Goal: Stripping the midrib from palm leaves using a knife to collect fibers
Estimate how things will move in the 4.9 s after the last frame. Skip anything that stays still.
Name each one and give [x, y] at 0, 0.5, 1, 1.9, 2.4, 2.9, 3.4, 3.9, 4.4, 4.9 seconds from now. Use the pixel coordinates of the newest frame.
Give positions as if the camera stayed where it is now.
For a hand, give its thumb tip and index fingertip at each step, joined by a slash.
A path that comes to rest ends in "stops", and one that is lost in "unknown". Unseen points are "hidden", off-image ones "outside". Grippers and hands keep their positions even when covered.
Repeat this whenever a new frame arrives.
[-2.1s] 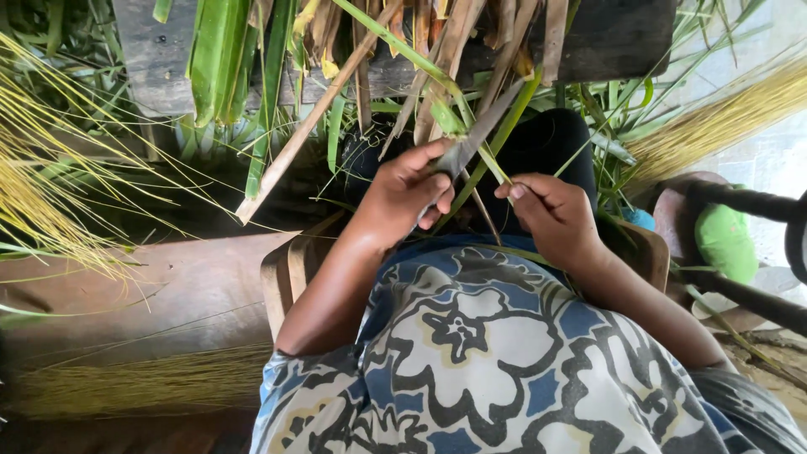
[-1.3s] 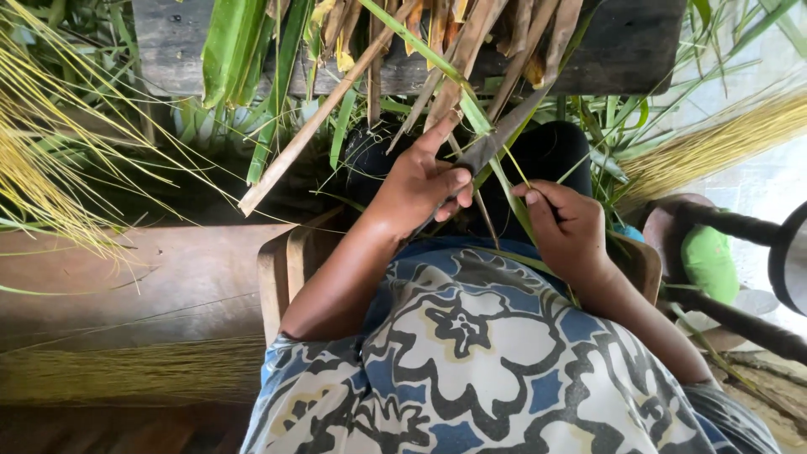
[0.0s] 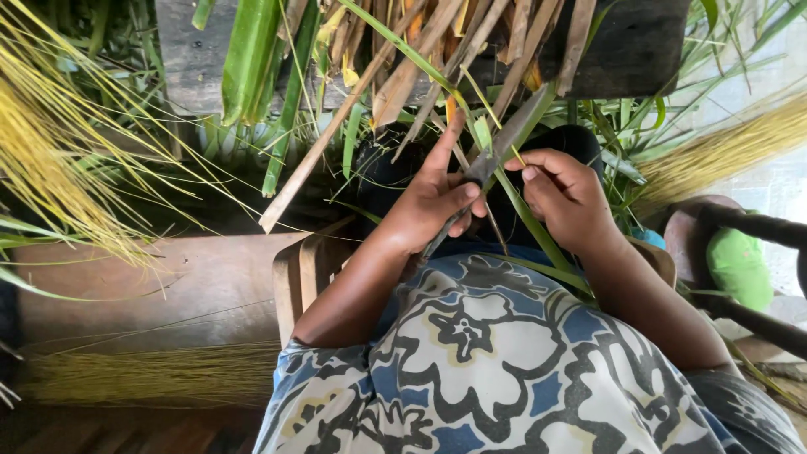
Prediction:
knife: [484, 166] [486, 180] [489, 190] [468, 173] [402, 139] [483, 181] [433, 145] [470, 171] [410, 145] [467, 162]
thin yellow palm midrib: [512, 149] [501, 165] [502, 169] [493, 172] [499, 167] [503, 178] [501, 177] [502, 170] [501, 163] [508, 163]
narrow light green leaf strip: [454, 92] [455, 95] [455, 96] [435, 113] stops
left hand: [477, 191]/[465, 117] [472, 196]/[487, 153] [477, 208]/[494, 162] [460, 191]/[469, 138] [411, 156]/[403, 100] [469, 206]/[484, 145] [425, 174]/[430, 110] [460, 200]/[473, 135] [416, 167]/[415, 105] [460, 186]/[471, 125]
right hand: [529, 174]/[512, 163] [516, 176]/[502, 164] [515, 185]/[506, 179] [510, 198]/[505, 187] [528, 206]/[520, 194] [525, 204]/[507, 197] [527, 214]/[515, 200] [529, 206]/[523, 190] [535, 203]/[527, 187] [540, 203]/[533, 186]

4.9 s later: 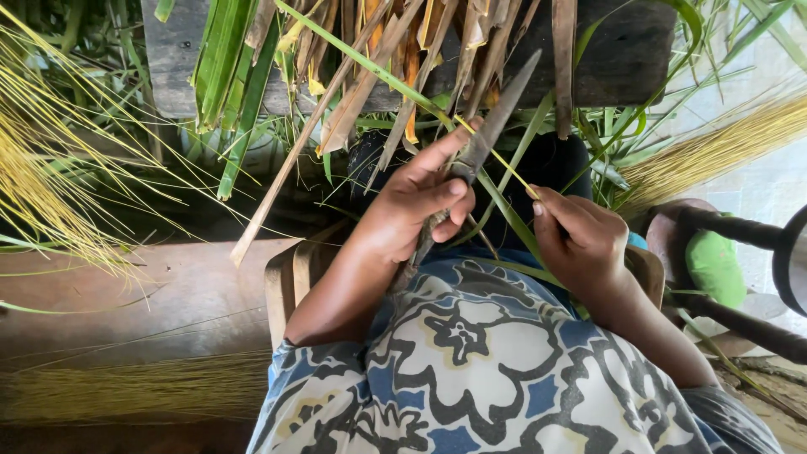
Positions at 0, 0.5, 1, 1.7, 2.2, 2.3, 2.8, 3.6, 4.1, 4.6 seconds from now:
knife: [468, 164] [478, 174] [457, 155] [499, 191] [462, 156] [447, 147] [420, 147] [499, 186] [511, 199] [499, 186]
thin yellow palm midrib: [507, 165] [511, 170] [511, 171] [501, 144] [497, 152] [497, 155] [495, 178] [593, 67] [493, 81] [466, 85]
left hand: [461, 188]/[472, 127] [472, 195]/[483, 134] [453, 178]/[461, 127] [488, 207]/[504, 151] [457, 174]/[466, 119] [444, 163]/[448, 110] [423, 165]/[427, 109] [494, 208]/[507, 146] [501, 218]/[526, 166] [491, 205]/[513, 150]
right hand: [539, 204]/[532, 188] [542, 198]/[536, 185] [545, 204]/[540, 187] [531, 182]/[521, 174] [524, 185]/[510, 178] [524, 184]/[512, 176] [555, 167]/[530, 165] [557, 165]/[547, 159] [535, 184]/[530, 174] [539, 190]/[536, 183]

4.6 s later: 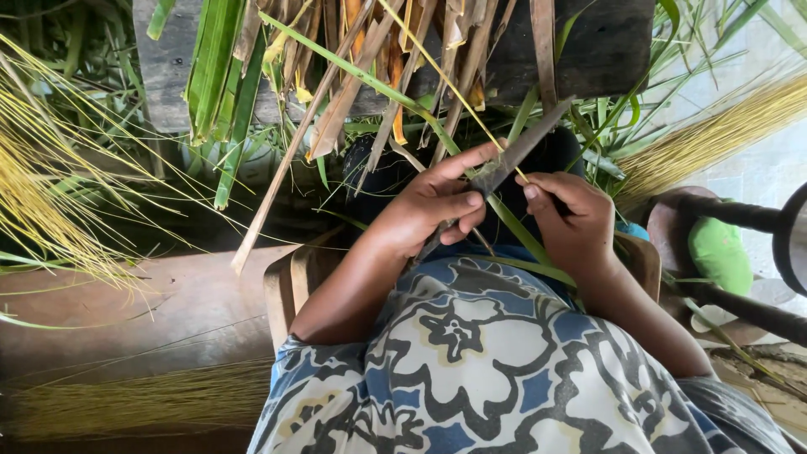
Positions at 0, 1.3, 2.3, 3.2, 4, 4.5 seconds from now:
knife: [485, 182] [431, 149] [478, 172] [451, 149] [392, 127] [381, 144]
thin yellow palm midrib: [448, 84] [426, 97] [440, 81] [436, 94] [500, 161] [556, 197]
left hand: [479, 201]/[497, 145] [429, 171]/[432, 105] [474, 190]/[485, 136] [449, 171]/[453, 113] [394, 153]/[386, 98] [383, 144]/[381, 92]
right hand: [526, 183]/[523, 176] [563, 212]/[562, 201] [530, 184]/[525, 177] [556, 206]/[553, 197] [733, 255]/[725, 246] [767, 288]/[764, 276]

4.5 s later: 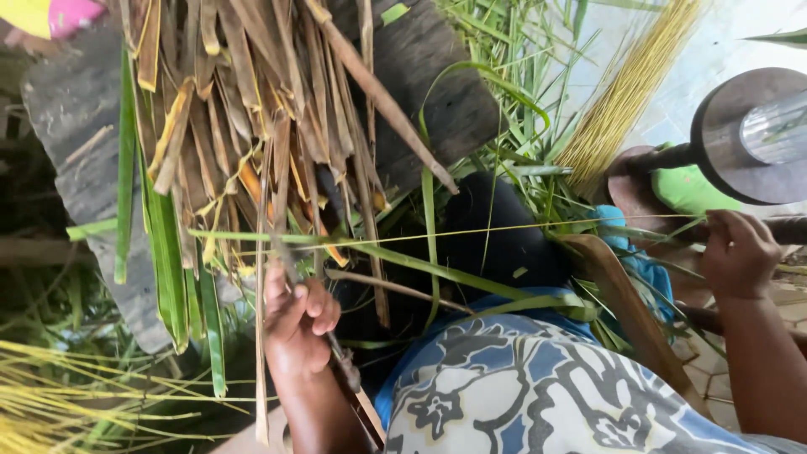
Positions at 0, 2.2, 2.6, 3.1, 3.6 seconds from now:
knife: [303, 293] [430, 270] [411, 262] [385, 277] [368, 302]
left hand: [304, 291]/[283, 256] [405, 225]/[384, 198] [421, 269]/[403, 248] [397, 285]/[376, 259] [374, 308]/[350, 275]

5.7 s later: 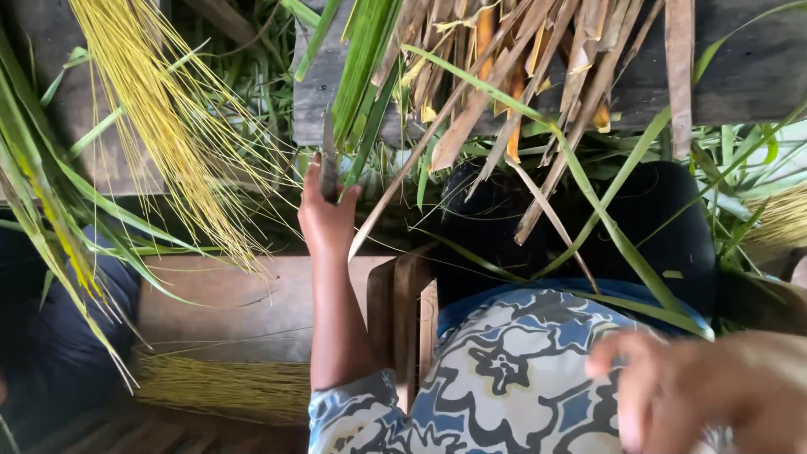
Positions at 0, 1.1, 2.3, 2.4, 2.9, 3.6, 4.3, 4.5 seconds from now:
knife: [329, 174] [417, 239] [596, 251] [603, 256] [627, 288] [621, 277] [599, 245] [599, 252]
long dark green palm leaf: [376, 113] [427, 154] [368, 157] [376, 142] [379, 205] [544, 125] [540, 128] [545, 122]
left hand: [357, 190]/[313, 167] [432, 268]/[414, 240] [585, 265]/[607, 232] [593, 268]/[616, 232] [606, 291]/[641, 261] [610, 288]/[629, 250] [592, 261]/[604, 219] [595, 267]/[606, 224]
right hand: outside [458, 263]/[460, 264] [660, 245]/[650, 253] [657, 248]/[645, 257] [658, 260]/[681, 291] [640, 273]/[635, 288] [631, 269]/[628, 284] [639, 256]/[630, 278]

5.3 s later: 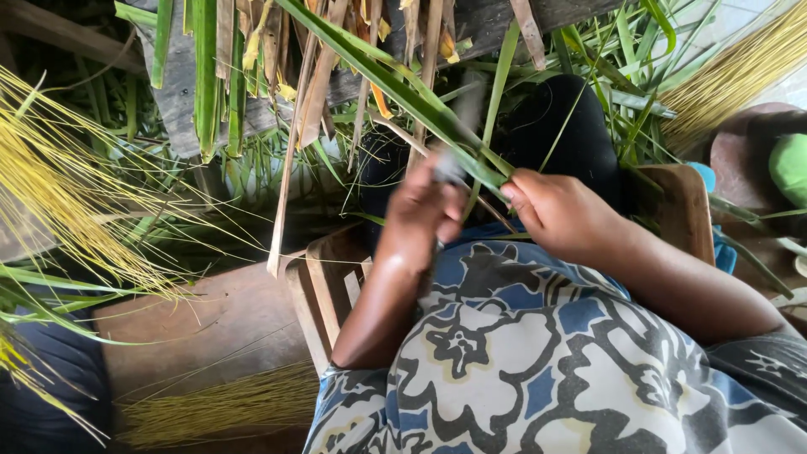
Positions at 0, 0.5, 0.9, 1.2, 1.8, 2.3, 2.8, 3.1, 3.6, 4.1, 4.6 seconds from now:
knife: [446, 170] [442, 177] [474, 185] [459, 179] [458, 188] [474, 203] [469, 184] [464, 186] [418, 153] [473, 177] [449, 159]
long dark green palm leaf: [372, 71] [343, 76] [378, 57] [346, 68] [292, 109] [422, 48] [301, 51] [347, 60] [308, 67] [345, 54] [362, 53]
left hand: [444, 187]/[440, 136] [446, 191]/[436, 138] [475, 201]/[476, 151] [458, 198]/[455, 144] [454, 208]/[460, 159] [468, 220]/[484, 177] [465, 204]/[470, 151] [461, 204]/[458, 147] [423, 176]/[413, 126] [474, 193]/[471, 140] [450, 176]/[441, 124]
right hand: [508, 191]/[519, 199] [558, 188]/[516, 155] [515, 179]/[520, 202] [535, 165]/[503, 176] [544, 154]/[537, 153] [559, 146]/[563, 138] [535, 173]/[525, 169] [530, 176]/[515, 177] [512, 185]/[510, 187] [509, 184]/[496, 140] [502, 181]/[514, 181]

